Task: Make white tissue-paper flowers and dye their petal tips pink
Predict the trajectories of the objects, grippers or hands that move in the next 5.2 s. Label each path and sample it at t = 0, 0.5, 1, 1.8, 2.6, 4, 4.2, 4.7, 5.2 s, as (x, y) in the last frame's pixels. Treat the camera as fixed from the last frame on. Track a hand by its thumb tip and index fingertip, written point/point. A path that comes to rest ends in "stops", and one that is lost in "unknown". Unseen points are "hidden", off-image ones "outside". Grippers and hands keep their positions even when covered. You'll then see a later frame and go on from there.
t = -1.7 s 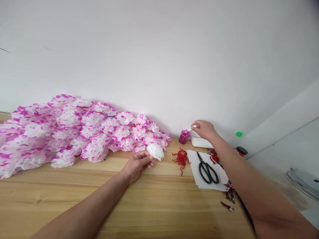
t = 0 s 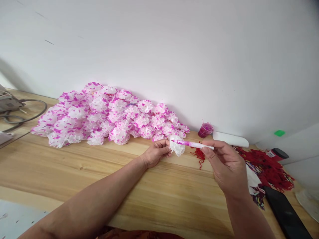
white tissue-paper flower: (177, 146) (178, 147) (179, 149) (178, 151) (179, 153) (171, 147) (170, 146) (169, 145) (172, 143)
white pink-stained dye applicator: (192, 144) (195, 147) (195, 146) (197, 146) (197, 150) (199, 146) (194, 148) (194, 149) (192, 152)
left hand: (173, 148)/(172, 148) (174, 149)/(173, 150) (175, 150)/(173, 151) (175, 151)/(176, 152) (177, 152)/(175, 156) (173, 151)/(174, 146) stops
right hand: (204, 148)/(204, 143) (204, 151)/(204, 146) (204, 151)/(203, 145) (207, 154)/(208, 147) (207, 156)/(207, 151) (209, 152)/(205, 150) (204, 153)/(201, 152) (205, 155)/(201, 152) (202, 155)/(198, 154)

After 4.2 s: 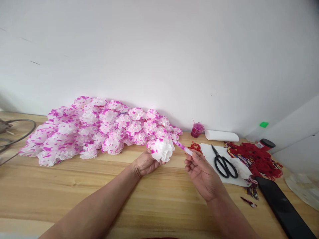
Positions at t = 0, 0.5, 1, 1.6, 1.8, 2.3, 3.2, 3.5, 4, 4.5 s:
white tissue-paper flower: (162, 149) (161, 149) (163, 146) (164, 148) (164, 147) (165, 148) (163, 143) stops
white pink-stained dye applicator: (185, 149) (185, 149) (182, 153) (183, 150) (204, 132) (204, 128) (208, 125) (194, 135) (178, 146) (183, 147)
left hand: (164, 153)/(166, 149) (163, 152)/(165, 150) (164, 153)/(164, 151) (163, 153)/(165, 150) (164, 152)/(164, 151) (164, 152)/(165, 149) (162, 150)/(161, 149) (161, 146)/(160, 148) stops
right hand: (194, 153)/(192, 151) (194, 154)/(192, 152) (192, 155)/(188, 154) (192, 153)/(191, 149) (214, 137)/(214, 133) (205, 126)/(204, 126) (212, 123)/(212, 123) (205, 136)/(205, 134) (188, 146)/(188, 142) (192, 147)/(192, 144)

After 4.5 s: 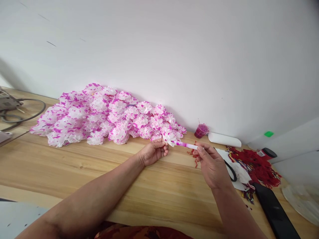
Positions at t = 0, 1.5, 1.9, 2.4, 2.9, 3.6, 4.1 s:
white tissue-paper flower: (171, 138) (166, 137) (165, 136) (165, 136) (165, 140) (169, 145) (170, 148)
white pink-stained dye applicator: (188, 145) (180, 149) (186, 147) (191, 146) (189, 146) (199, 145) (198, 144)
left hand: (167, 143)/(165, 145) (165, 142)/(163, 145) (164, 143)/(163, 146) (164, 143)/(162, 145) (164, 148)/(165, 149) (166, 152)/(170, 146) (169, 153)/(174, 147)
right hand: (198, 147)/(197, 144) (190, 150)/(188, 148) (194, 149)/(191, 148) (198, 149)/(195, 148) (193, 149)/(191, 150) (206, 149)/(204, 146) (205, 148)/(204, 145)

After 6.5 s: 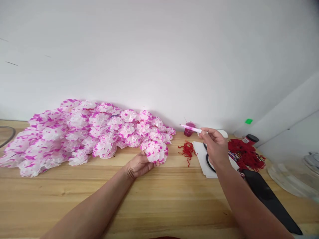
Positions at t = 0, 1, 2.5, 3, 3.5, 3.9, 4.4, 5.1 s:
white tissue-paper flower: (157, 152) (158, 147) (162, 151) (165, 151) (164, 153) (164, 155) (164, 154) (170, 125)
left hand: (156, 158)/(159, 152) (157, 156)/(158, 152) (162, 158)/(162, 154) (163, 158)/(163, 156) (163, 160)/(161, 159) (164, 161)/(162, 161) (165, 162)/(163, 161) (164, 156)/(162, 154)
right hand: (203, 132)/(202, 129) (161, 164)/(162, 164) (161, 159)/(162, 158) (165, 158)/(165, 153) (164, 160)/(165, 156) (164, 161)/(164, 155) (164, 159)/(163, 157) (170, 124)/(171, 126)

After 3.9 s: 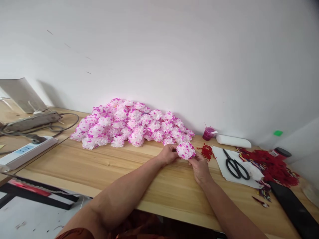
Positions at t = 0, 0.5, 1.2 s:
white tissue-paper flower: (186, 151) (185, 150) (190, 127)
right hand: (186, 155)/(185, 151) (186, 153)/(184, 153) (190, 126)/(191, 128)

